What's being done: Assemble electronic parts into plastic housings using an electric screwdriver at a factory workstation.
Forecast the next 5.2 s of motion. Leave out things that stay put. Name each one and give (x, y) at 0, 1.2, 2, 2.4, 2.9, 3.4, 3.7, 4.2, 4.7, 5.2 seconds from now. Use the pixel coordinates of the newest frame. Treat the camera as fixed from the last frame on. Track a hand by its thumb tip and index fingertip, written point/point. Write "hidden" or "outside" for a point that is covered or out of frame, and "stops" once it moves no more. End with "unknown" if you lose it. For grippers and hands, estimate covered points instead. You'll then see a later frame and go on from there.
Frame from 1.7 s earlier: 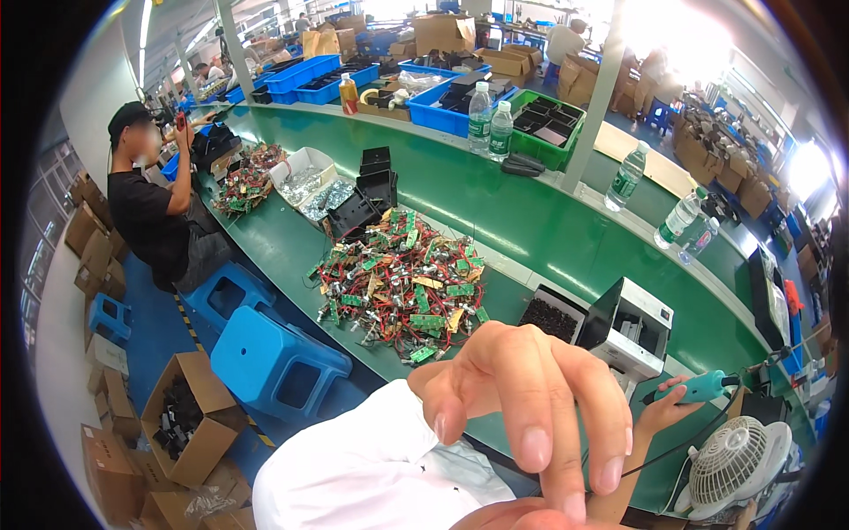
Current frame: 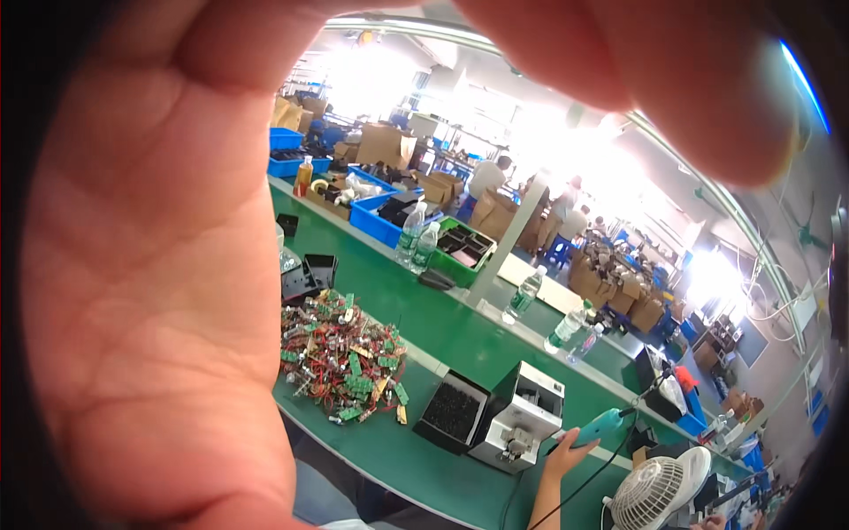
teal electric screwdriver: (597, 428) (586, 446) (586, 446) (586, 446) (586, 446) (589, 465) (598, 425) (585, 406) (577, 414) (569, 417)
black plastic housing with bracket: hidden (625, 421) (554, 375) (509, 382) (498, 408) (455, 462) (460, 459) stops
right hand: (574, 427)/(587, 422) (606, 416)/(608, 423) (561, 386)/(562, 372) (530, 409)/(537, 395) (498, 436)/(511, 426) (598, 461)/(583, 440) (583, 426)/(576, 402) (569, 408)/(560, 385) (583, 420)/(553, 384) (564, 427)/(536, 399)

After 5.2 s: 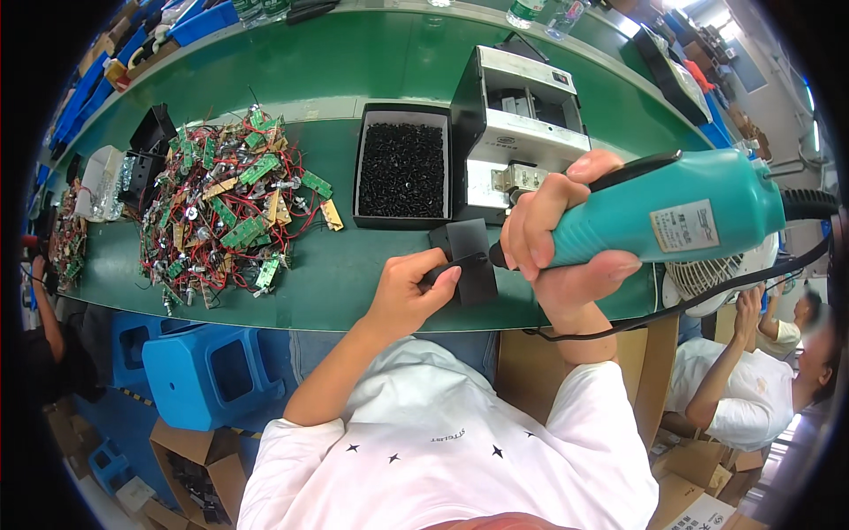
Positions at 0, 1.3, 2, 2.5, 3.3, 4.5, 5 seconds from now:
teal electric screwdriver: (650, 215) (651, 172) (664, 184) (654, 233) (629, 215) (660, 164) (660, 178)
black plastic housing with bracket: (466, 261) (329, 63) stops
black plastic housing with bracket: (523, 48) (523, 48) outside (507, 224) (496, 185) (451, 246) (456, 260)
left hand: (452, 275)/(441, 280) (383, 25)/(380, 9) (406, 3)/(394, 15) (384, 170)/(421, 178) (478, 264)/(481, 256) (433, 271)/(431, 275) (437, 278)/(435, 280)
right hand: (655, 271)/(560, 158) (624, 166)/(647, 151) (635, 171)/(657, 153) (564, 243)/(593, 170) (526, 229)/(553, 174) (654, 186)/(613, 115) (643, 185)/(614, 123)

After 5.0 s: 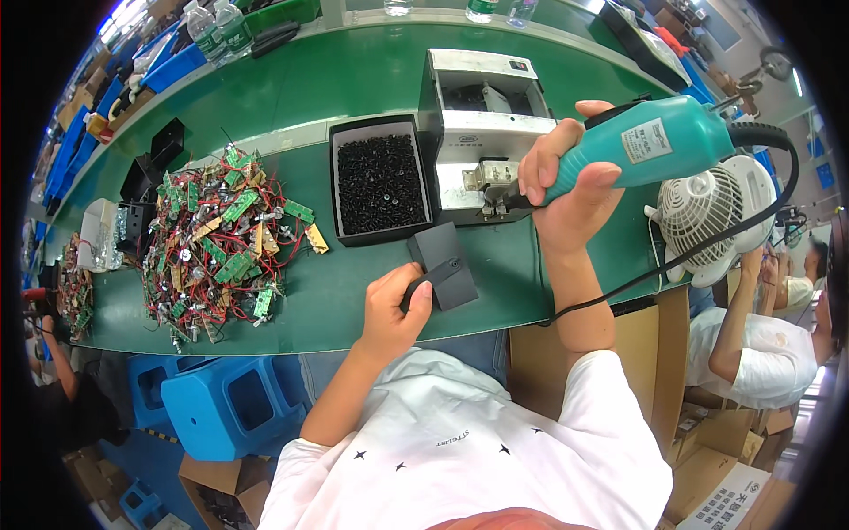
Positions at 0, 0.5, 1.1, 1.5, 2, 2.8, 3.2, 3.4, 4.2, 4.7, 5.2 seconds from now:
teal electric screwdriver: (630, 150) (619, 134) (619, 132) (636, 196) (592, 178) (683, 340) (681, 318) (699, 325) (729, 355) (734, 307) (591, 212)
black plastic housing with bracket: (443, 266) (443, 266) (440, 265) (442, 266) (441, 263) (368, 211) (299, 73) (155, 164) stops
black plastic housing with bracket: hidden hidden hidden (576, 86) (576, 86) (576, 86) (576, 86) (576, 86) (594, 93) hidden (379, 248)
left hand: (425, 287)/(425, 289) (427, 288)/(426, 290) (427, 286)/(424, 289) (431, 286)/(429, 285) (434, 290)/(428, 284) (329, 209)/(316, 177) (296, 48)/(298, 49) (324, 39)/(316, 31) (552, 76)/(546, 72) (630, 94)/(649, 85) (397, 281)/(374, 261)
right hand: (608, 160)/(571, 101) (593, 146)/(565, 96) (625, 153)/(562, 92) (684, 249)/(572, 112) (594, 246)/(492, 138) (665, 399)/(670, 284) (676, 367)/(653, 271) (694, 362)/(683, 279) (710, 390)/(702, 310) (681, 263)/(711, 222) (477, 236)/(503, 162)

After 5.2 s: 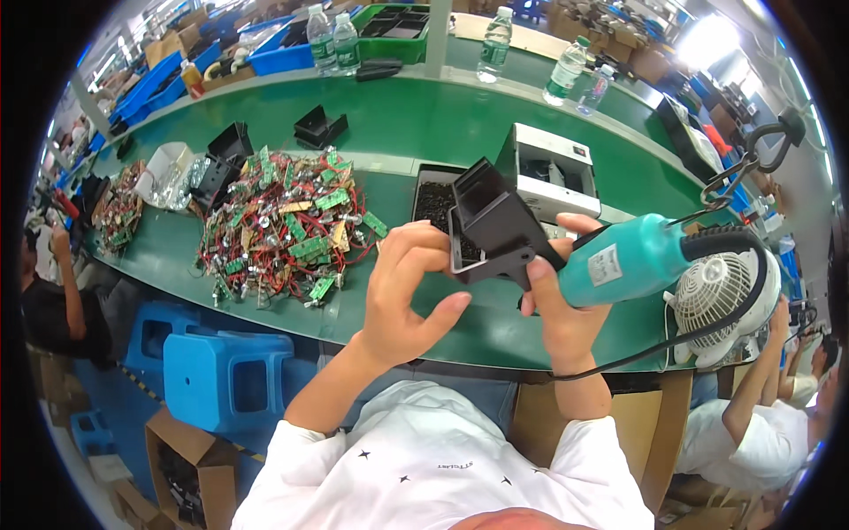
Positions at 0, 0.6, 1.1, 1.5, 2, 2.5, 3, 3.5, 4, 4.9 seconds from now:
teal electric screwdriver: (613, 262) (605, 269) (652, 221) (638, 211) (652, 226) (656, 209) (663, 241) (641, 239) (634, 248) (681, 308)
black plastic housing with bracket: (501, 225) (503, 237) (489, 298) (487, 300) (488, 302) (495, 300) (485, 299) (491, 302) (492, 302) (464, 274)
left hand: (464, 287)/(453, 265) (485, 280)/(485, 279) (470, 306)/(463, 310) (470, 309)/(462, 312) (470, 311)/(463, 314) (483, 308)/(465, 314) (476, 309)/(465, 311) (477, 308)/(470, 309) (480, 312)/(468, 308) (449, 288)/(437, 248)
right hand: (531, 266)/(558, 218) (543, 273)/(565, 218) (661, 254)/(614, 176) (646, 236)/(599, 175) (665, 253)/(617, 181) (657, 226)/(611, 177) (697, 283)/(620, 180) (668, 282)/(579, 182) (648, 300)/(552, 207) (684, 374)/(681, 252)

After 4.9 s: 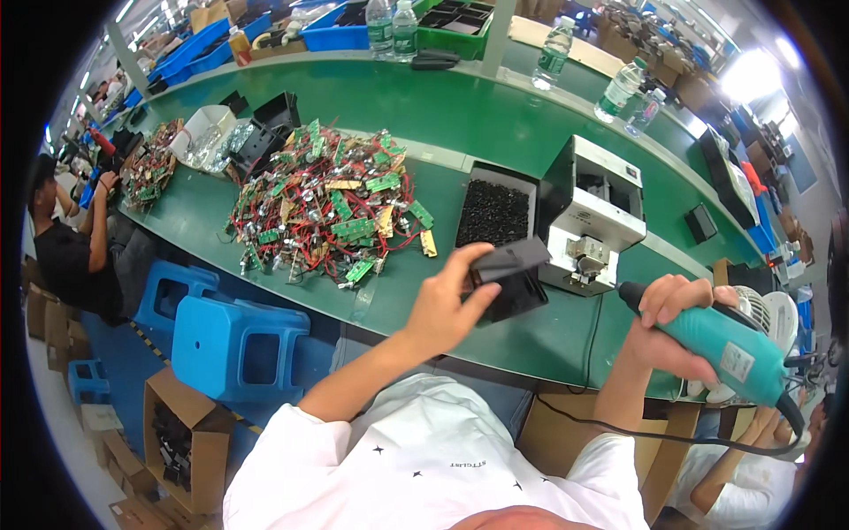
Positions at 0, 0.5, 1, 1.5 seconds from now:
teal electric screwdriver: (710, 342) (700, 291) (706, 294) (695, 288)
black plastic housing with bracket: (511, 277) (496, 125) stops
left hand: (493, 289)/(486, 247) (489, 105)/(474, 107) (507, 115)/(498, 109) (506, 349)/(509, 347)
right hand: (707, 404)/(722, 287) (713, 324)/(701, 254) (713, 309)/(708, 258) (705, 243)/(696, 210)

